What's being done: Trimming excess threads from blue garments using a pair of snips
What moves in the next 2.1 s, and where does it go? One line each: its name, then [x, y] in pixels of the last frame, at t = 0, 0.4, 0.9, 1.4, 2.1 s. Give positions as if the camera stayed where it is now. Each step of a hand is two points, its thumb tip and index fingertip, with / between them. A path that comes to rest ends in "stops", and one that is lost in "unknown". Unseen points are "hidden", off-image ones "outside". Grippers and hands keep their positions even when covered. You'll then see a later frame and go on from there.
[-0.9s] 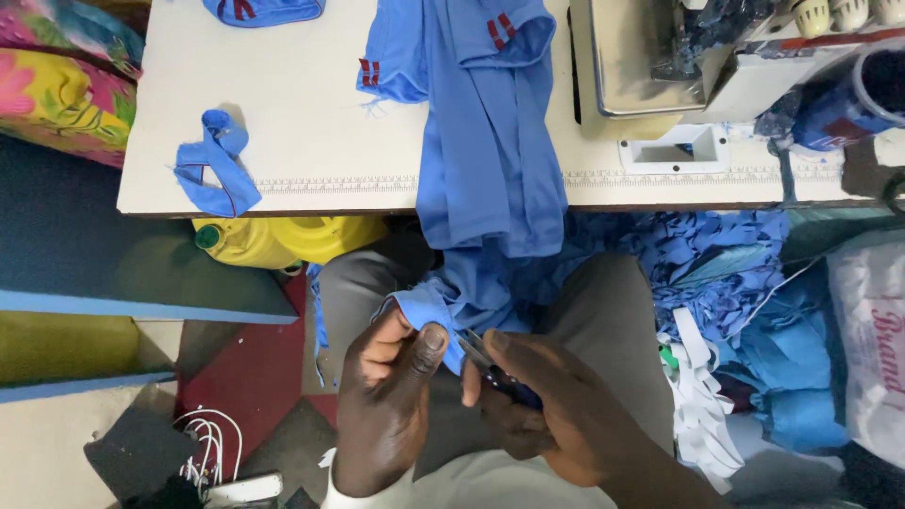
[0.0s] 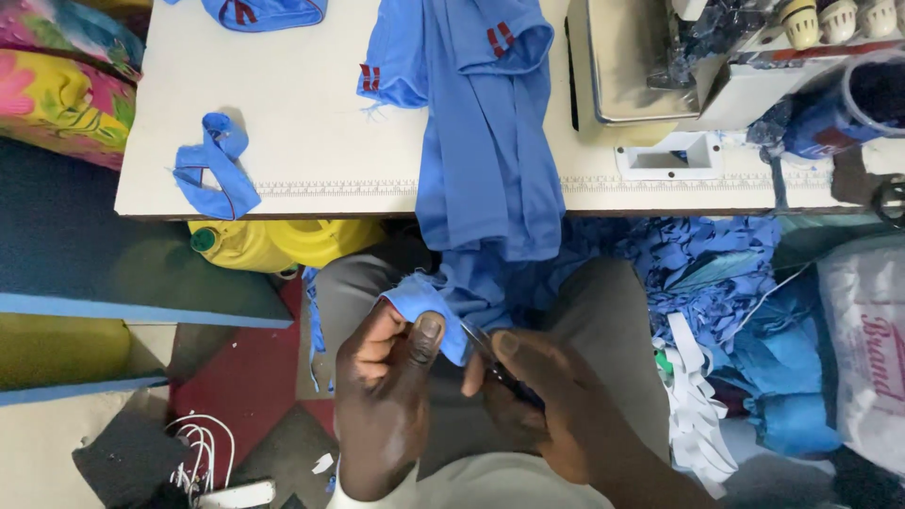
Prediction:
left hand: [434, 317]/[446, 330] [428, 313]/[438, 347] [439, 320]/[449, 340] [455, 327]/[462, 349] [432, 332]/[448, 329]
right hand: [498, 339]/[468, 392] [495, 330]/[444, 369] [499, 330]/[452, 373] [494, 323]/[476, 387] [488, 328]/[455, 385]

